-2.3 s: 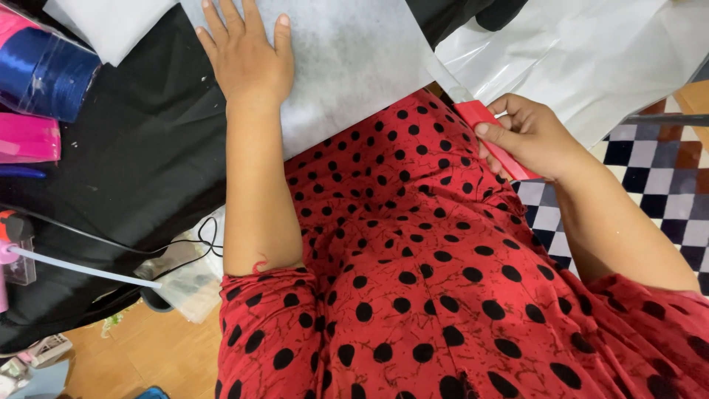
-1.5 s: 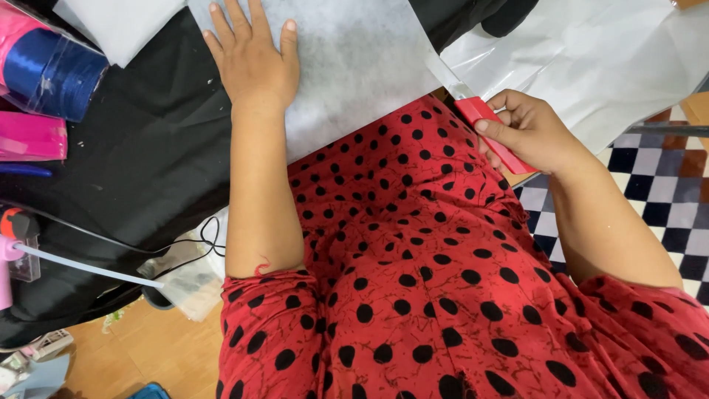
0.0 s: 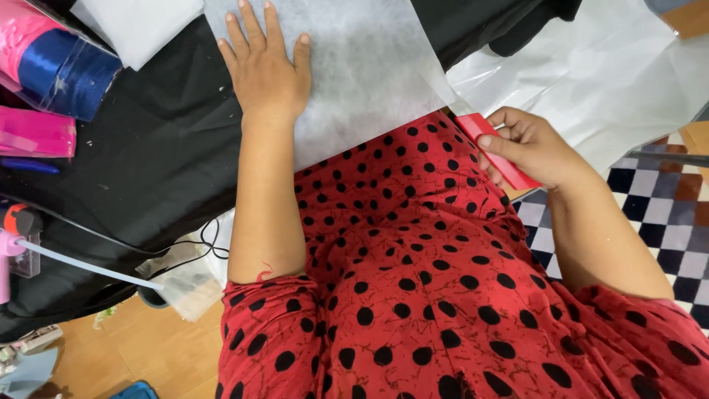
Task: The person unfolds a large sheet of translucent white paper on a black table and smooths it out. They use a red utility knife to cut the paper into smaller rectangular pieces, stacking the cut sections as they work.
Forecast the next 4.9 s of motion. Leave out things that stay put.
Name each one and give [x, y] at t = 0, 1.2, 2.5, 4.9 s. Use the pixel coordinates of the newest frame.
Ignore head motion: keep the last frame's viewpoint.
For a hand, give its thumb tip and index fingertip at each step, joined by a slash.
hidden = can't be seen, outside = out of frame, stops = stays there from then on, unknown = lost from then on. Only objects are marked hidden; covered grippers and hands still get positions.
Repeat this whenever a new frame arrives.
red utility knife: [483, 135] [473, 120] [458, 106] [515, 72]
right hand: [480, 141]/[481, 140] [469, 125]/[473, 124] [451, 106]/[458, 103] [507, 54]/[495, 72]

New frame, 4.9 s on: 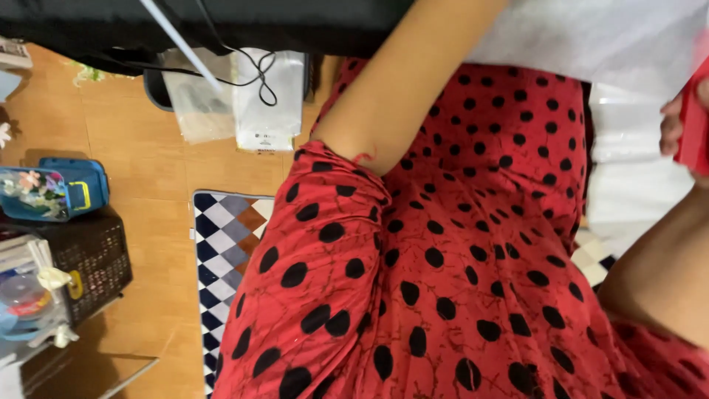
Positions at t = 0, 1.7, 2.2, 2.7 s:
red utility knife: [696, 111] outside outside outside
right hand: outside/[675, 97] outside outside outside

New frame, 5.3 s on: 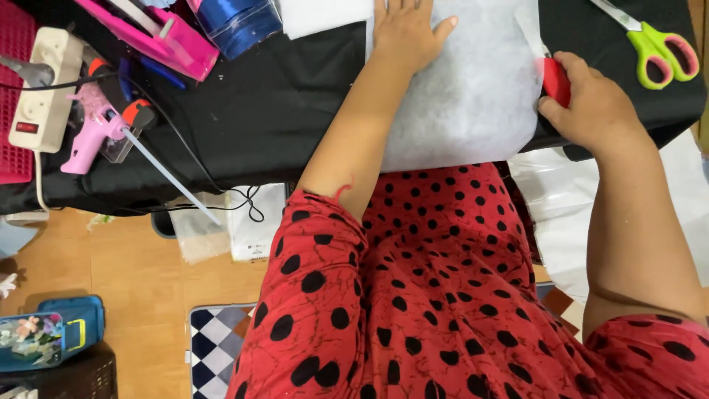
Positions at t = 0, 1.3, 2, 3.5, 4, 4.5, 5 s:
red utility knife: [554, 78] [555, 80] [557, 74] [557, 27] [574, 13] outside outside
large translucent white paper sheet: [460, 72] [458, 78] [458, 78] [456, 53] [456, 49] [453, 46] [452, 43]
right hand: [546, 103]/[561, 55] [548, 101]/[563, 60] [555, 94]/[567, 56] [554, 51]/[566, 12] [570, 38]/outside [546, 16]/outside [565, 12]/outside

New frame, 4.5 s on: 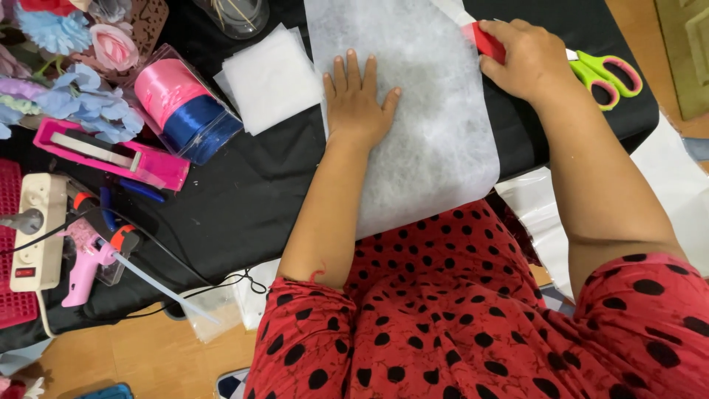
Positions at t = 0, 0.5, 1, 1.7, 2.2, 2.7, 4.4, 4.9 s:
red utility knife: [485, 41] [497, 32] [482, 29] [490, 8] [477, 2] outside hidden hidden
right hand: [485, 60]/[484, 21] [501, 53]/[502, 15] [484, 47]/[485, 13] [499, 31]/outside [486, 23]/outside [508, 14]/outside unknown

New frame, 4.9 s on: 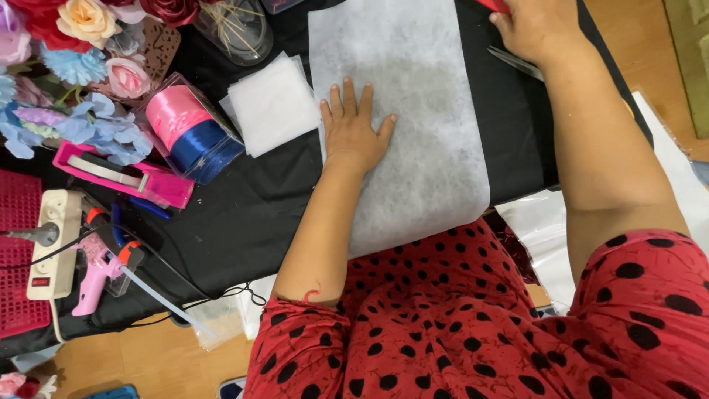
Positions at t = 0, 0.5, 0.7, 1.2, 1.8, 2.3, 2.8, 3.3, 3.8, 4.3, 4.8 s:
red utility knife: hidden hidden [572, 32] [557, 116] stops
large translucent white paper sheet: [399, 120] [399, 120] [396, 121] [400, 128] [397, 137] [422, 173] [423, 158] [422, 156] [421, 163] [420, 163] [421, 155]
stack of small white paper squares: [271, 104] [271, 104] [271, 104] [271, 104] [271, 104] [271, 104] [276, 90] [268, 82] [267, 83] [266, 101] [266, 101]
clear box of pink and blue ribbon rolls: [191, 131] [191, 131] [191, 131] [191, 131] [191, 131] [191, 131] [191, 131] [191, 131] [191, 131] [179, 125] [165, 132]
pink tape dispenser: [124, 176] [124, 176] [124, 176] [124, 176] [124, 176] [124, 176] [124, 176] [124, 176] [124, 176] [124, 176] [110, 190]
left hand: [392, 114]/[368, 84] [394, 115]/[369, 87] [392, 114]/[367, 85] [388, 112]/[363, 79] [347, 89]/[346, 58] [332, 238]/[351, 196] [297, 132]/[314, 102] [280, 132]/[304, 88] [272, 141]/[293, 98] [226, 151]/[228, 127] [206, 165]/[208, 134]

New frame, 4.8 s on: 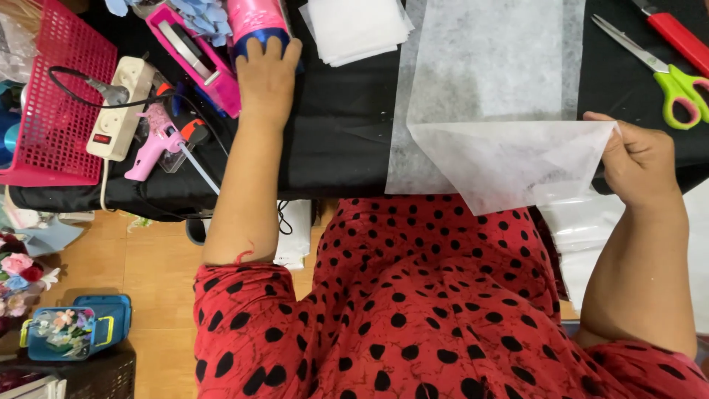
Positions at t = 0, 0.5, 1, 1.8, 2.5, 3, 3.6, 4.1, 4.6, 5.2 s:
large translucent white paper sheet: [496, 111] [496, 115] [501, 111] [511, 122] [503, 133] [485, 107] [484, 106] [492, 100] [491, 100] [494, 95]
stack of small white paper squares: [357, 24] [353, 16] [339, 18] [357, 22] stops
left hand: [281, 74]/[292, 41] [400, 21]/[398, 8] [427, 18]/outside [434, 154]/[460, 116] [421, 141]/[413, 160] [410, 122]/[400, 87] [413, 119]/[403, 85] [414, 133]/[394, 95] [417, 158]/[425, 137] [427, 145]/[430, 142]
right hand: [600, 129]/[588, 126] [598, 135]/[584, 131] [611, 134]/[594, 135] [628, 162]/[596, 161] [605, 93]/[608, 114] [585, 106]/[586, 76] [561, 121]/[586, 93] [572, 104]/[580, 90] [571, 104]/[578, 90] [470, 150]/[472, 137]

